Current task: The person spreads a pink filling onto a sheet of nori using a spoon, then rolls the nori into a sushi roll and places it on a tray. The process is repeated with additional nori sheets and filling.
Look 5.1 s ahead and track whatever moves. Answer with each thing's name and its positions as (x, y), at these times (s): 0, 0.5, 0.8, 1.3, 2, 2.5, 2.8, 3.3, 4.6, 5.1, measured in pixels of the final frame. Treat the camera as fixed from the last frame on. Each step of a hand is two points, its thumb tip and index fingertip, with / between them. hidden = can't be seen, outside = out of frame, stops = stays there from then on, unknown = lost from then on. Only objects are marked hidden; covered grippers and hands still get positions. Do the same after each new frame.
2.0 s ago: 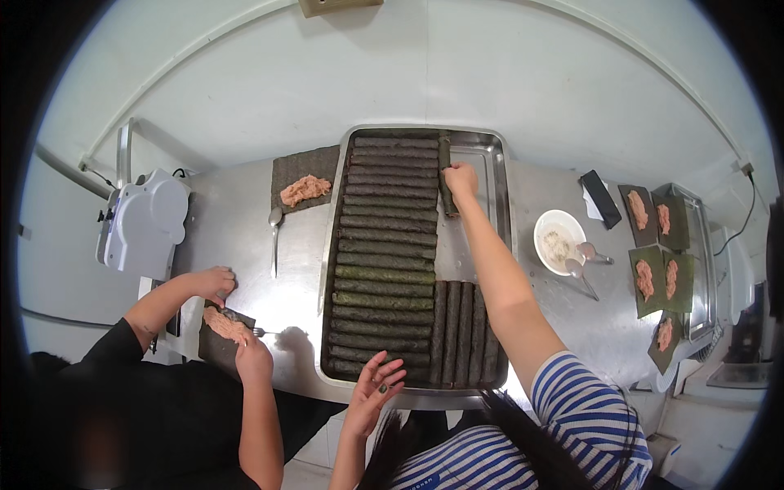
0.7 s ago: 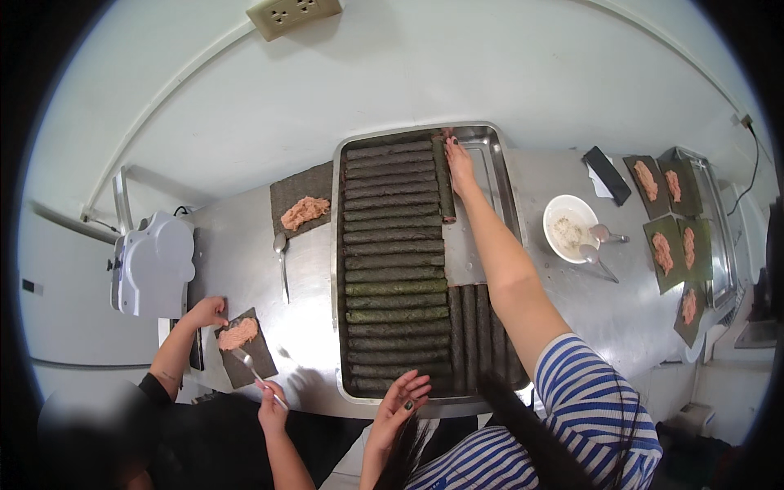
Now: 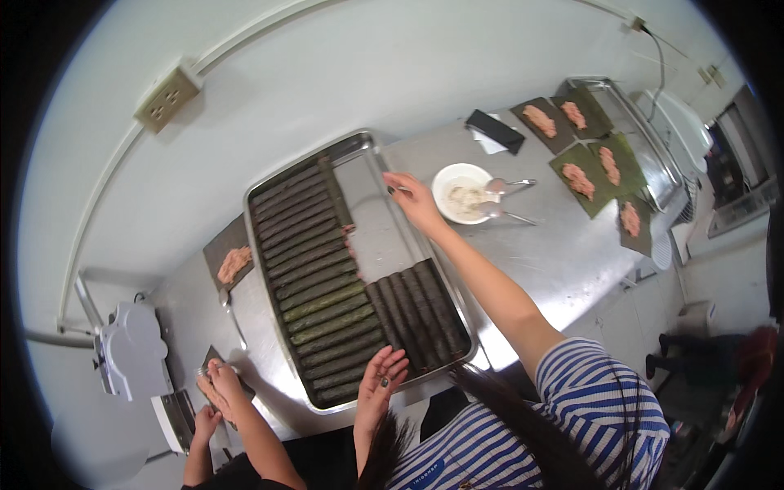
metal spoon: (506, 213) (510, 209) (630, 214) (663, 247) (584, 232) (539, 268) (524, 268) (515, 250) (527, 258) (533, 283)
green nori sheet with pink filling: (583, 179) (583, 179) (583, 179) (585, 182) (546, 275) (543, 287) (533, 289) (534, 288) (543, 289) (543, 285)
left hand: (387, 378)/(388, 348) (542, 291)/(539, 276) (556, 224)/(546, 217) (550, 194)/(544, 193) (498, 303)/(492, 304) (507, 318)/(488, 298) (510, 319)/(491, 292) (511, 319)/(493, 292) (519, 325)/(490, 292) (521, 326)/(490, 293)
right hand: (392, 193)/(387, 173) (529, 228)/(523, 218) (632, 238)/(632, 228) (654, 256)/(648, 257) (590, 251)/(579, 237) (557, 265)/(550, 261) (545, 260)/(534, 256) (535, 246)/(526, 241) (535, 266)/(529, 274) (551, 279)/(533, 274)

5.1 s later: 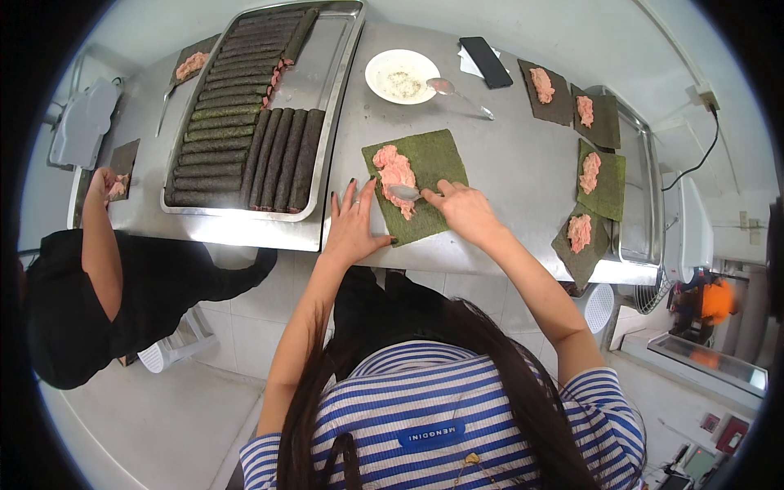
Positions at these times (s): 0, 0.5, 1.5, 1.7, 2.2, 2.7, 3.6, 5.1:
metal spoon: (419, 195) (423, 223) (416, 182) (419, 167) (405, 147) (410, 167) (401, 151) (413, 184)
left hand: (387, 239)/(370, 179) (387, 239)/(371, 178) (380, 222)/(368, 170) (380, 223)/(367, 173) (381, 224)/(366, 175) (382, 225)/(365, 165) stops
right hand: (445, 207)/(428, 191) (447, 234)/(433, 219) (433, 189)/(425, 180) (439, 173)/(432, 167) (425, 155)/(422, 152) (434, 169)/(422, 164) (416, 155)/(418, 154) (433, 189)/(433, 190)

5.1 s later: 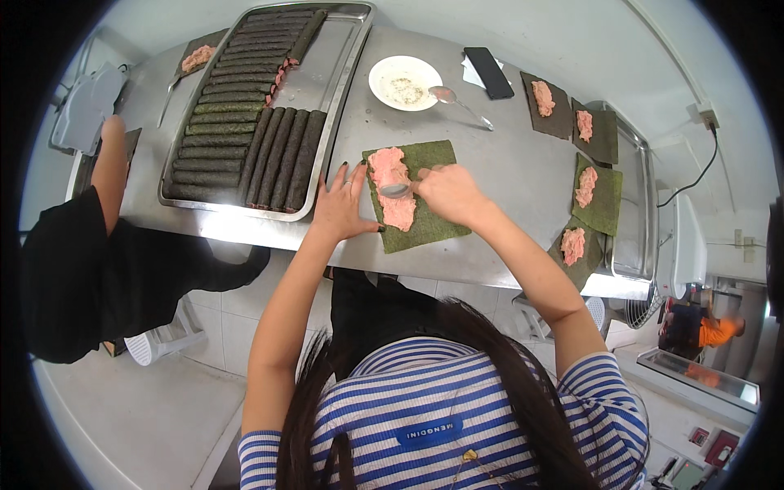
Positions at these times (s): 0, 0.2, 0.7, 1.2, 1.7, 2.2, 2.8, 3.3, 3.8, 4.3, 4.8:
metal spoon: (410, 187) (413, 192) (422, 216) (421, 194) (418, 218) (427, 230) (418, 176) (420, 205) (406, 189) (433, 215) (423, 232)
right hand: (429, 193)/(430, 194) (430, 199)/(432, 199) (446, 217)/(436, 217) (451, 200)/(431, 194) (447, 223)/(424, 217) (452, 232)/(435, 226) (448, 186)/(430, 179) (448, 207)/(426, 204) (433, 191)/(413, 187) (453, 230)/(440, 215) (447, 242)/(433, 232)

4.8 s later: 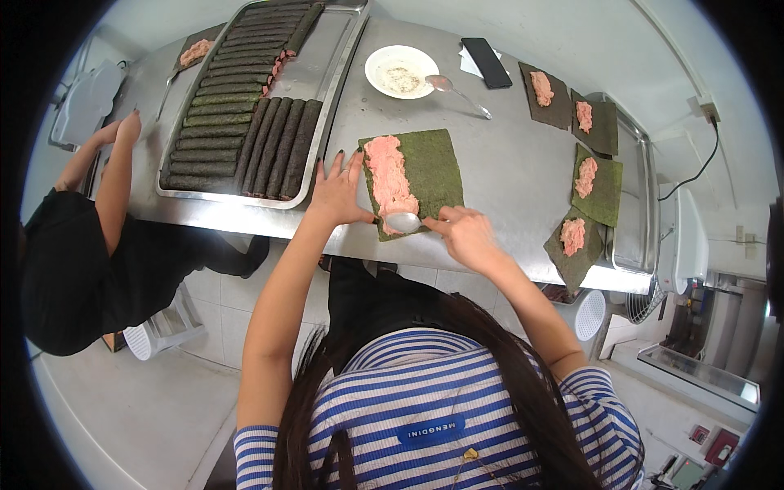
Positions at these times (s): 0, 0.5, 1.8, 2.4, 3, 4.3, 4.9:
metal spoon: (419, 223) (407, 160) (402, 174) (397, 151) (401, 143) (410, 193) (398, 168)
right hand: (443, 233)/(429, 223) (429, 171)/(416, 161) (421, 185)/(412, 173) (413, 160)/(407, 153) (413, 151)/(413, 148) (432, 202)/(418, 202) (419, 176)/(406, 175)

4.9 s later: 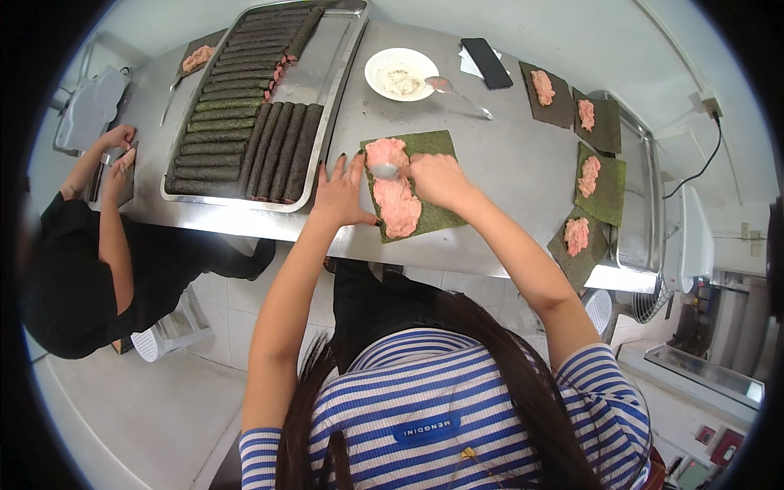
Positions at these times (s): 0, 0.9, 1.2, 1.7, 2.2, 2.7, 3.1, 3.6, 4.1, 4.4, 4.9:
metal spoon: (401, 170) (408, 137) (421, 149) (418, 223) (408, 184) (416, 225) (421, 231) (453, 221) (436, 214) (443, 230) (419, 193)
right hand: (421, 178)/(408, 177) (423, 148)/(418, 146) (437, 162)/(431, 159) (444, 227)/(433, 225) (427, 196)/(418, 187) (432, 238)/(430, 231) (435, 243)/(436, 237) (468, 233)/(460, 223) (459, 229)/(445, 217) (467, 239)/(451, 229) (442, 204)/(428, 193)

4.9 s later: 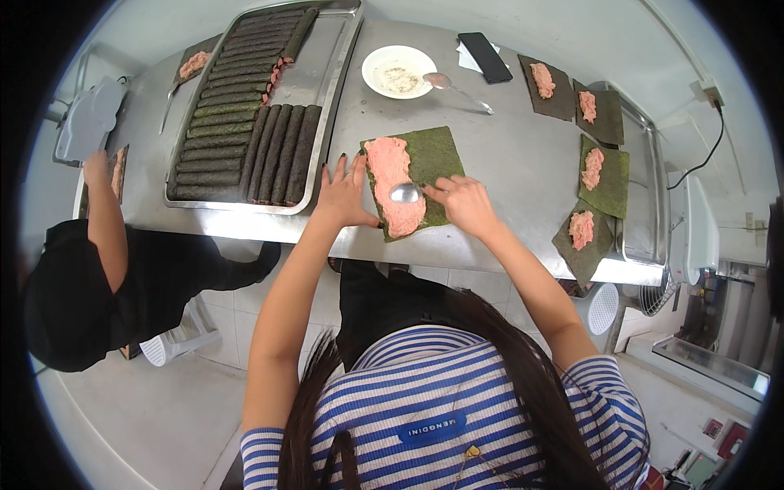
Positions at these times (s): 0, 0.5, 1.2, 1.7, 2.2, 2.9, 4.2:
metal spoon: (421, 191) (412, 145) (406, 157) (405, 182) (419, 199) (412, 149) (447, 225)
right hand: (444, 201)/(430, 190) (433, 151)/(418, 144) (429, 166)/(411, 163) (430, 188)/(413, 186) (447, 209)/(422, 206) (430, 154)/(420, 150) (470, 234)/(452, 224)

